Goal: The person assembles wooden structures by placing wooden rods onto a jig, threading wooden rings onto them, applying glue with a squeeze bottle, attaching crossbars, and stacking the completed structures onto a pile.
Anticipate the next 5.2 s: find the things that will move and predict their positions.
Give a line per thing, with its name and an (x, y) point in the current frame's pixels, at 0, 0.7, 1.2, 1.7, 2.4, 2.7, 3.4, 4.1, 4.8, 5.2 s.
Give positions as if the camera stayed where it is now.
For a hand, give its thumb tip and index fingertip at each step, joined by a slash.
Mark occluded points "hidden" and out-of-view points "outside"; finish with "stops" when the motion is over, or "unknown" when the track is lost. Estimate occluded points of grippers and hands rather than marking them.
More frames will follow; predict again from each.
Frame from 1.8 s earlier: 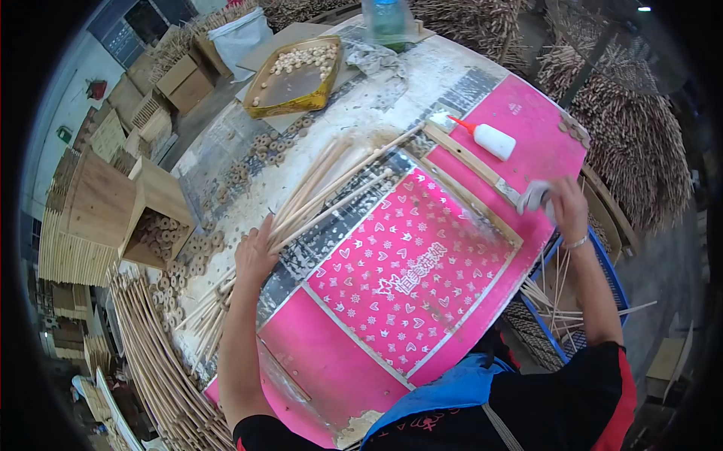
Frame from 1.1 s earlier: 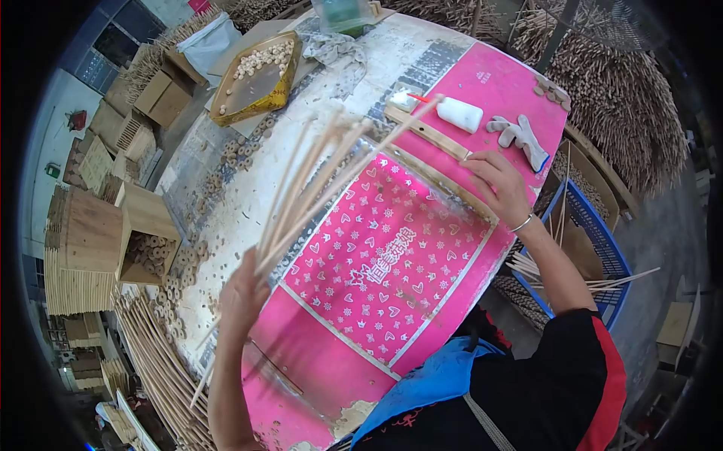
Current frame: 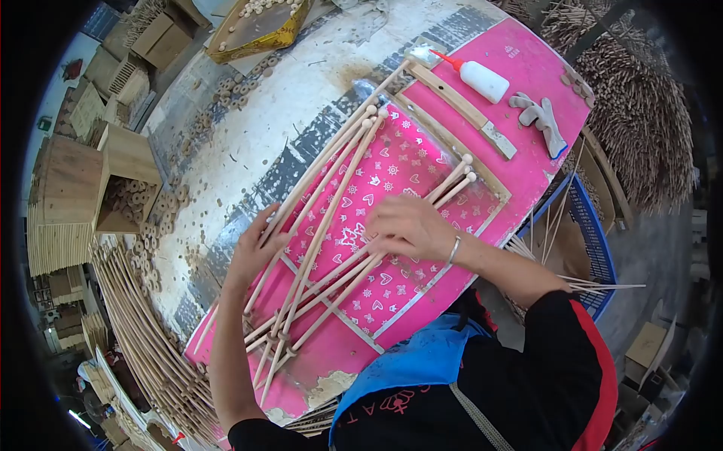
bundle of ball-tipped wooden rods: (322, 242) (323, 236) (322, 227) (317, 222) (316, 219) (327, 205) (326, 211) (298, 240) (305, 236) (335, 223)
left hand: (288, 238)/(275, 204) (283, 239)/(284, 207) (265, 208)/(269, 196) (259, 200)/(260, 188) (270, 164)/(276, 145) (306, 131)/(306, 113) (299, 194)/(310, 163) (275, 236)/(261, 203) (248, 293)/(233, 281) (259, 298)/(240, 283)
right hand: (382, 251)/(367, 237) (360, 217)/(349, 204) (355, 204)/(345, 192) (326, 147)/(310, 138) (354, 147)/(353, 141) (373, 144)/(373, 140) (363, 149)/(363, 148) (383, 162)/(379, 158) (389, 155)/(379, 142) (410, 263)/(395, 248)

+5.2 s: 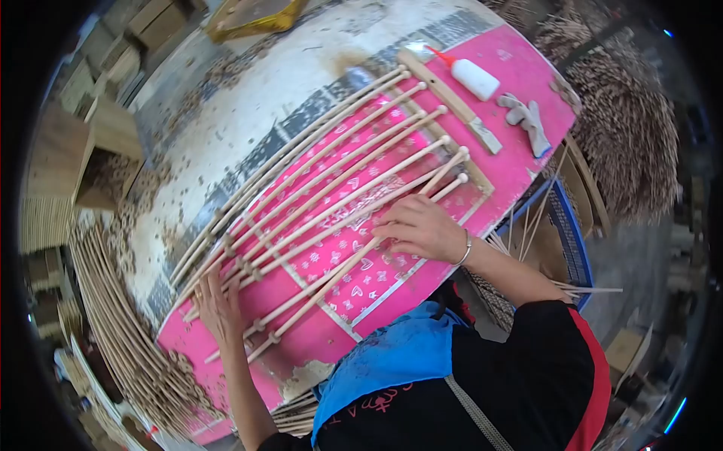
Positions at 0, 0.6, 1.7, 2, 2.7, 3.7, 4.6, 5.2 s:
bundle of ball-tipped wooden rods: (319, 205) (331, 191) (335, 183) (333, 174) (342, 171) stops
left hand: (236, 281)/(217, 264) (248, 291)/(232, 263) (263, 232)/(260, 203) (278, 209)/(284, 187) (285, 192)/(300, 169) (301, 182)/(318, 159) (320, 216)/(328, 190) (295, 191)/(304, 168)
right hand: (393, 248)/(379, 232) (405, 214)/(398, 207) (403, 173)/(396, 164) (432, 123)/(430, 117) (455, 104)/(455, 99) (454, 110)/(452, 104) (457, 126)/(453, 118) (433, 93)/(425, 87)

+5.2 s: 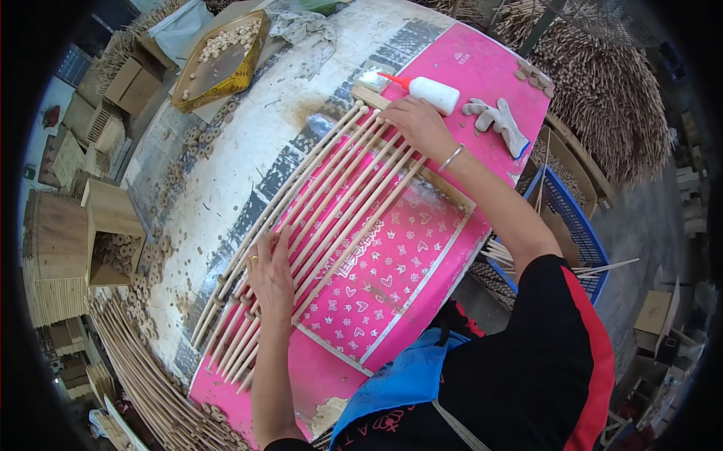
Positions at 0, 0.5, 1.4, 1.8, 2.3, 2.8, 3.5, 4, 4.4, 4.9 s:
white glue bottle with red nozzle: (430, 94) (430, 94) (430, 94) (426, 91) (402, 113) (390, 119) (393, 127) (401, 135) (409, 141) (420, 149)
left hand: (282, 251)/(285, 228) (287, 244)/(293, 222) (271, 226)/(261, 200) (272, 221)/(256, 201) (291, 227)/(266, 207) unknown
right hand: (392, 123)/(383, 119) (399, 121)/(392, 118) (394, 98)/(383, 84) (430, 109)/(438, 80) (414, 127)/(414, 97) (404, 129)/(403, 104) (406, 135)/(406, 111) (413, 143)/(414, 118) (419, 148)/(421, 122) (430, 157)/(432, 131)

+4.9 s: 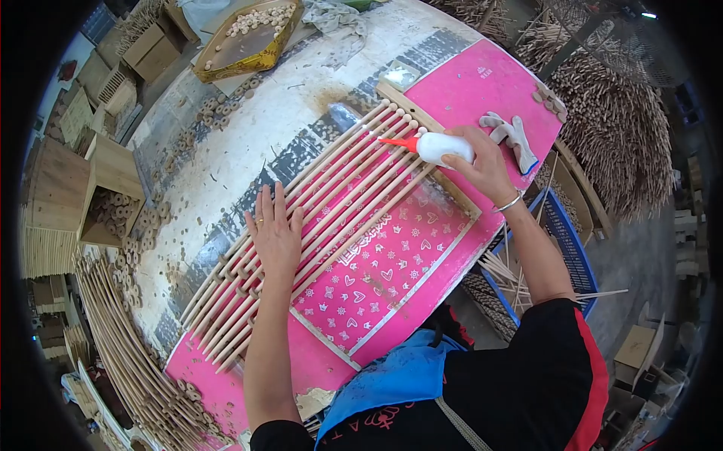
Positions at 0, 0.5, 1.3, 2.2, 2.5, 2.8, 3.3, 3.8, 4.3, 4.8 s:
white glue bottle with red nozzle: (441, 149) (449, 159) (465, 174) (475, 190) (483, 197) (484, 184) (445, 97) (448, 101) (450, 107) (450, 107)
ball-tipped wooden rod with ring: (334, 253) (334, 253) (334, 253) (334, 253) (334, 253) (334, 253) (334, 253) (306, 276) (354, 286) (336, 290)
right hand: (446, 159)/(451, 135) (454, 171)/(458, 145) (471, 186)/(478, 161) (479, 204)/(488, 178) (487, 210)/(495, 185) (489, 198)/(496, 173) (446, 108)/(457, 89) (401, 238)/(393, 228) (310, 382)/(294, 363) (327, 325)/(315, 316)

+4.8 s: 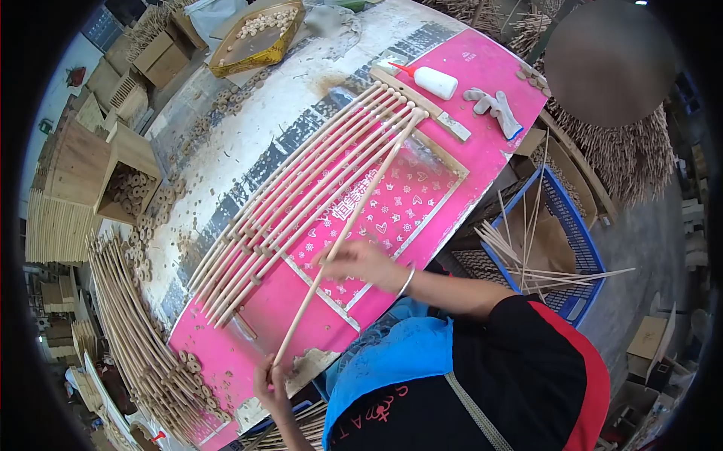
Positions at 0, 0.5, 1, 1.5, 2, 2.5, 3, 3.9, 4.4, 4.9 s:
ball-tipped wooden rod with ring: (336, 248) (330, 261) (336, 260) (341, 263) (350, 238) (351, 233) stops
ball-tipped wooden rod with ring: (313, 215) (313, 215) (313, 215) (313, 215) (313, 215) (313, 215) (321, 213) (334, 227) (329, 244) (330, 258)
left hand: (275, 365)/(272, 362) (261, 368)/(266, 366) (270, 350)/(270, 346) (270, 341)/(270, 335) (292, 298)/(291, 291) (302, 281)/(300, 274) (265, 280)/(253, 265) (260, 325)/(253, 312) (304, 291)/(289, 265) (294, 318)/(293, 303)
right hand: (322, 268)/(312, 262) (367, 206)/(354, 198) (380, 196)/(370, 192) (395, 195)/(386, 196) (426, 152)/(430, 159) (442, 157)/(444, 152) (435, 158)/(431, 144) (340, 208)/(331, 219) (320, 253)/(310, 247) (366, 204)/(353, 198)

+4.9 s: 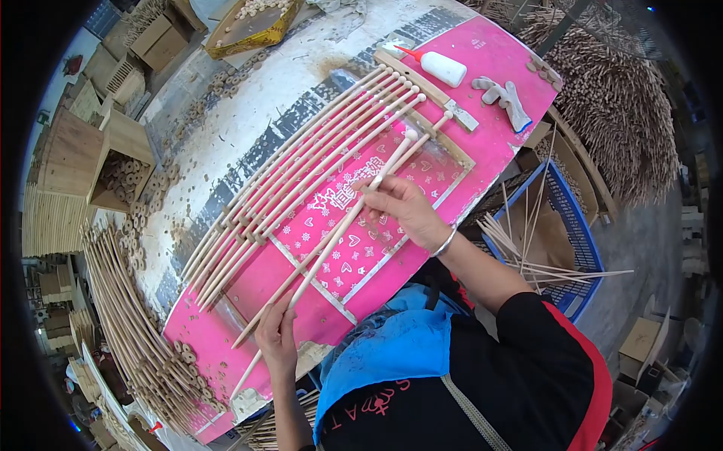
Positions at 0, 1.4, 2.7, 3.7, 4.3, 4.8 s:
ball-tipped wooden rod with ring: (328, 249) (375, 221) (357, 226) stops
ball-tipped wooden rod with ring: (304, 193) (304, 193) (306, 193) (346, 231) (339, 241) (340, 243)
left hand: (290, 312)/(288, 296) (348, 251)/(347, 238) (262, 251)/(252, 236) (292, 308)/(279, 285) (263, 337)/(263, 330) (271, 334)/(268, 326)
right hand: (367, 195)/(354, 188) (450, 149)/(452, 153) (434, 176)/(432, 168) (300, 299)/(293, 288) (402, 177)/(391, 174) (414, 172)/(403, 172)

